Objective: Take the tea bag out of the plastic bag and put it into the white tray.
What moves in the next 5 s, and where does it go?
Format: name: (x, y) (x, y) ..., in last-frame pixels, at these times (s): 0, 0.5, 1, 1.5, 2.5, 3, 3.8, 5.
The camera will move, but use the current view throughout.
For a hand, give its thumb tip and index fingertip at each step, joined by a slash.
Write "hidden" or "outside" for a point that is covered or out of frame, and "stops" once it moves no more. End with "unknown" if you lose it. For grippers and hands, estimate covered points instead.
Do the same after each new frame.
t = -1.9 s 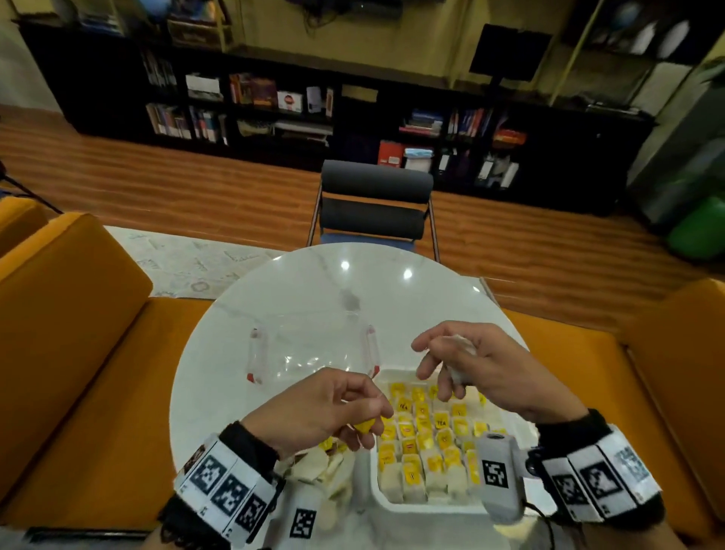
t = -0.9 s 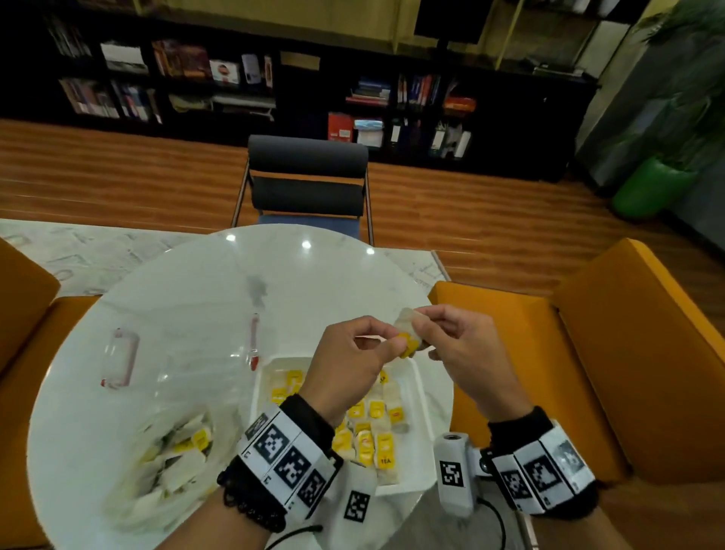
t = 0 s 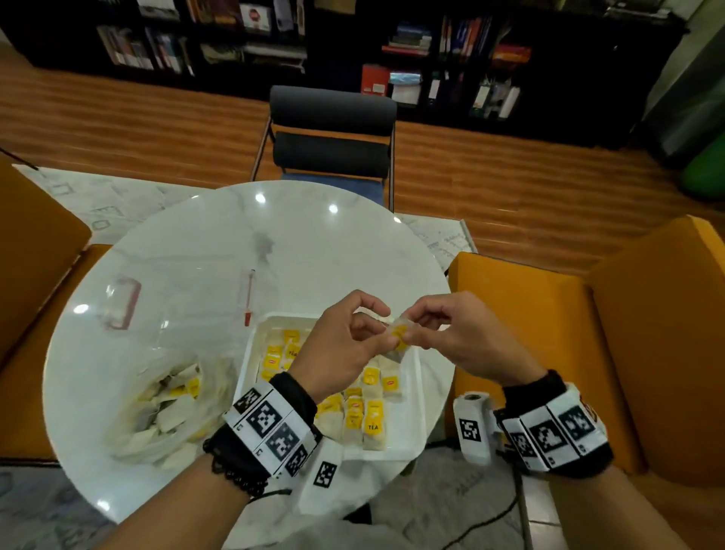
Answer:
clear plastic bag of tea bags: (170, 411) (170, 411) (170, 411) (170, 411) (167, 416) (167, 418) (158, 414) (151, 412)
tea bag with yellow tag: (398, 338) (400, 406) (393, 391) (387, 393) (373, 396) stops
left hand: (392, 338)/(385, 317) (261, 359)/(263, 354) (218, 369)/(220, 363) (135, 348)/(137, 346) (150, 388)/(150, 388) (131, 368)/(139, 372) (130, 364)/(126, 362) (113, 381)/(118, 376)
right hand: (399, 333)/(398, 327) (406, 397)/(402, 398) (405, 384)/(397, 368) (372, 392)/(376, 388) (184, 374)/(190, 365) (181, 386)/(178, 366) (169, 381)/(161, 361) (169, 389)/(164, 377)

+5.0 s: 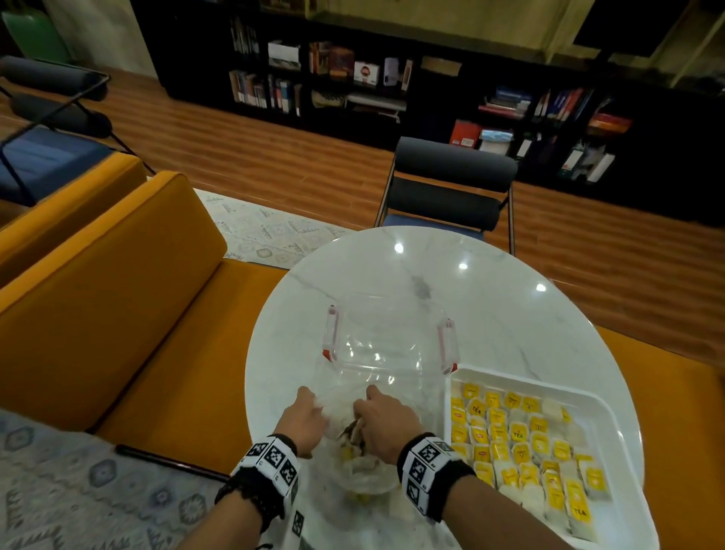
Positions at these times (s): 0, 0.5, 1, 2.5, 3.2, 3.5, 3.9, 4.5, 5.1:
clear plastic bag of tea bags: (357, 448) (353, 447) (362, 446) (394, 448) stops
tea bag with yellow tag: hidden hidden hidden (359, 377) (417, 380) (409, 378) (467, 374) (632, 411) (612, 487)
left hand: (318, 408)/(318, 402) (312, 408)/(313, 405) (324, 412)/(327, 405) (355, 339)/(378, 350) (397, 333)/(424, 346) (400, 333)/(418, 349) (435, 338)/(453, 365) (625, 409)/(628, 431) (553, 420)/(563, 435)
right hand: (371, 426)/(362, 413) (364, 424)/(359, 419) (370, 414)/(381, 417) (389, 394)/(374, 374) (417, 365)/(416, 372) (422, 362)/(412, 352) (476, 357)/(457, 334) (632, 407)/(640, 411) (621, 492)/(618, 487)

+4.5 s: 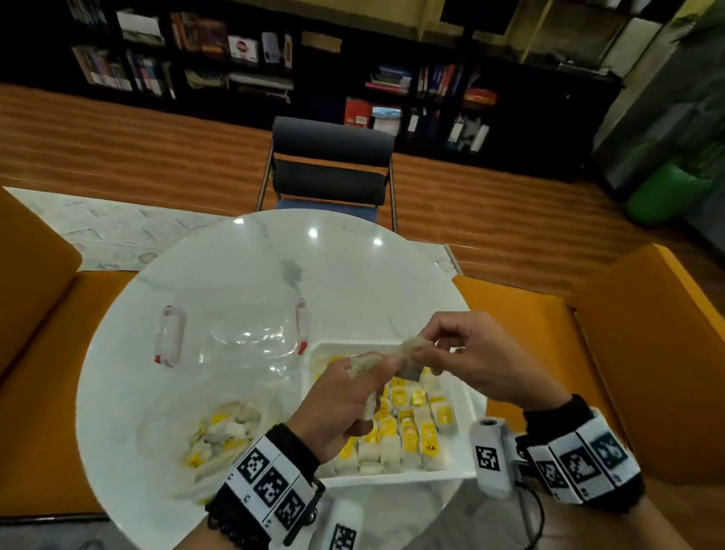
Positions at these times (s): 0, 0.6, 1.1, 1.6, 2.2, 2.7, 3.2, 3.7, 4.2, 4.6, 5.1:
tea bag with yellow tag: (412, 356) (451, 421) (445, 410) (439, 404) hidden hidden hidden hidden hidden hidden hidden
tea bag with yellow tag: hidden hidden hidden hidden (359, 360) (406, 336) (450, 419) (447, 412) hidden hidden hidden
tea bag with yellow tag: hidden hidden hidden (312, 384) (340, 354) (370, 336) (363, 372) (359, 397) (339, 377) (342, 370) (396, 347)
left hand: (402, 355)/(409, 374) (365, 378)/(382, 389) (355, 368)/(370, 381) (311, 337)/(345, 357) (341, 316)/(364, 333) (409, 344)/(410, 345) (385, 366)/(392, 377) (362, 359)/(381, 374) (332, 341)/(366, 356) (352, 357)/(367, 361) (407, 355)/(402, 360)
right hand: (414, 352)/(422, 354) (459, 423)/(455, 420) (461, 420)/(454, 412) (440, 412)/(440, 418) (360, 347)/(377, 370) (416, 330)/(416, 337) (459, 419)/(458, 429) (467, 432)/(455, 433) (356, 378)/(352, 366) (346, 386)/(357, 386) (403, 339)/(402, 324)

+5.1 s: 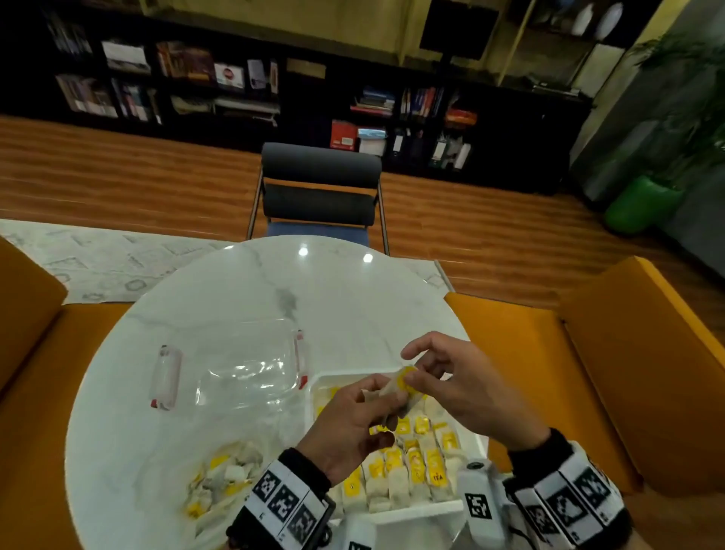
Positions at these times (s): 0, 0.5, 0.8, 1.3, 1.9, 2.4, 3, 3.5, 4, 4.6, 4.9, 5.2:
clear plastic bag of tea bags: (217, 482) (217, 482) (217, 482) (217, 482) (217, 482) (217, 482) (217, 482) (217, 482) (217, 482) (217, 482) (217, 482) (225, 514)
tea bag with yellow tag: (399, 383) (411, 352) (396, 363) (330, 394) (323, 395) (321, 392) hidden hidden (322, 391) stops
tea bag with yellow tag: hidden hidden (309, 396) (257, 465) (255, 466) (251, 459) (332, 392) (347, 371) (338, 402) (329, 403) hidden hidden
left hand: (410, 392)/(405, 396) (410, 365)/(408, 367) (312, 384)/(323, 377) (258, 449)/(267, 440) (260, 458)/(267, 442) (256, 459)/(260, 423) (305, 381)/(331, 377) (330, 374)/(323, 364) (303, 487)/(307, 474) (179, 453)/(189, 454) (151, 456)/(160, 453) (202, 482)/(206, 459)
right hand: (406, 375)/(404, 359) (414, 354)/(415, 359) (398, 370)/(404, 379) (335, 406)/(341, 406) (326, 405)/(333, 408) (328, 390)/(332, 390) (342, 390)/(355, 393) (353, 372)/(353, 365) (339, 403)/(343, 406) (337, 406)/(334, 403) (301, 393)/(305, 394) (233, 478)/(225, 470)

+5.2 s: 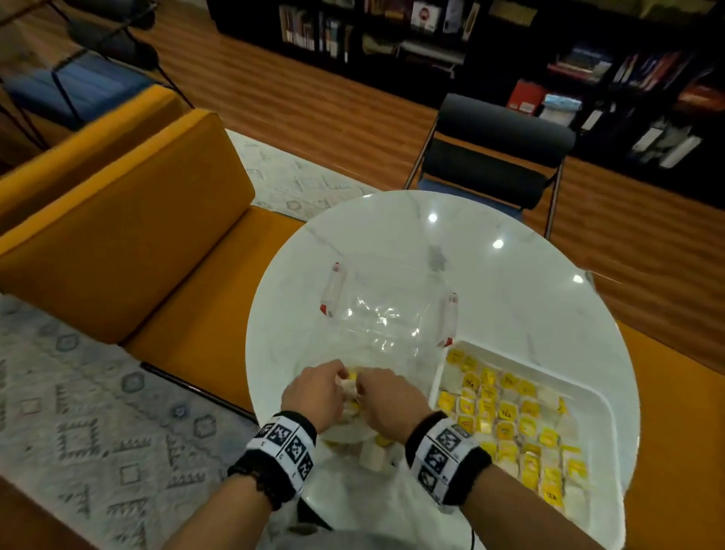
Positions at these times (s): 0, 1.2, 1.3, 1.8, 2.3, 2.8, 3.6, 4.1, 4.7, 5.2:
clear plastic bag of tea bags: (353, 422) (338, 411) (338, 413) (342, 425) (355, 408) (368, 416) stops
tea bag with yellow tag: hidden hidden hidden hidden hidden hidden (359, 342) (381, 324) (376, 308) (367, 317)
tea bag with yellow tag: hidden hidden hidden hidden hidden hidden hidden (361, 348) (351, 334) (339, 332)
tea bag with yellow tag: hidden hidden hidden (331, 391) (373, 363) (362, 344) (340, 373) (336, 377) (322, 365) (319, 358)
left hand: (341, 387)/(346, 370) (310, 410)/(314, 366) (307, 410)/(314, 371) (309, 415)/(318, 379) (319, 364)/(321, 367) (316, 307)/(360, 324) (365, 347)/(380, 343) (357, 341)/(365, 344) (350, 340)/(354, 324) (334, 323)/(340, 319)
right hand: (367, 397)/(360, 387) (322, 405)/(315, 379) (320, 402)/(318, 386) (335, 394)/(335, 391) (378, 370)/(378, 364) (371, 352)/(368, 346) (368, 334)/(373, 335) (394, 306)/(388, 310) (393, 298)/(382, 283) (376, 304)/(371, 312)

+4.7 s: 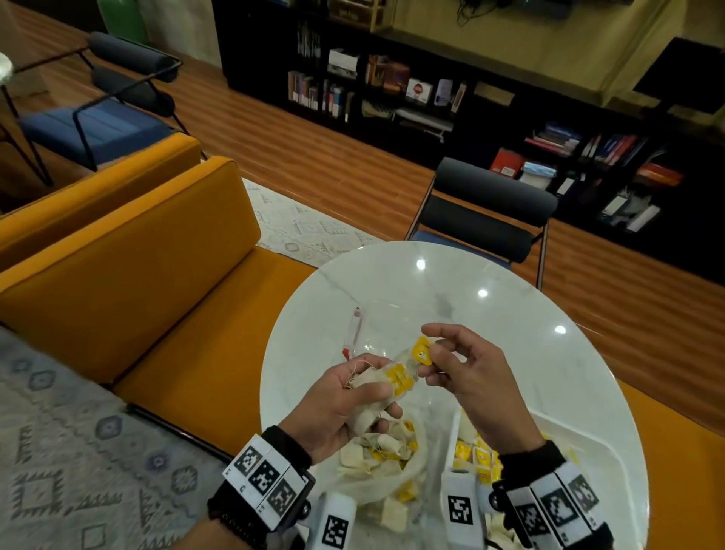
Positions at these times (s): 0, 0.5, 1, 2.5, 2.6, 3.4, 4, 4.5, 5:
tea bag with yellow tag: (417, 355) (405, 364) (419, 360) (470, 441) (467, 442) hidden hidden hidden hidden
tea bag with yellow tag: (393, 380) (378, 377) (353, 378) (413, 415) (413, 417) (467, 419) (500, 411) (517, 413) (530, 390)
tea bag with yellow tag: (366, 411) (358, 404) (337, 399) (403, 444) (403, 445) (442, 446) (441, 439) (468, 405) (476, 389)
left hand: (395, 386)/(394, 371) (375, 369)/(377, 364) (358, 364)/(367, 359) (408, 384)/(420, 398) (406, 387)/(420, 400) (471, 426)/(471, 408) (463, 439)/(474, 418) (521, 405)/(508, 399) (512, 380)/(511, 385)
right hand: (431, 346)/(421, 331) (415, 351)/(409, 359) (427, 354)/(422, 344) (473, 449)/(481, 452) (473, 447)/(474, 448) (481, 408)/(485, 408) (509, 384)/(505, 385) (513, 387)/(513, 380) (534, 389)/(535, 389)

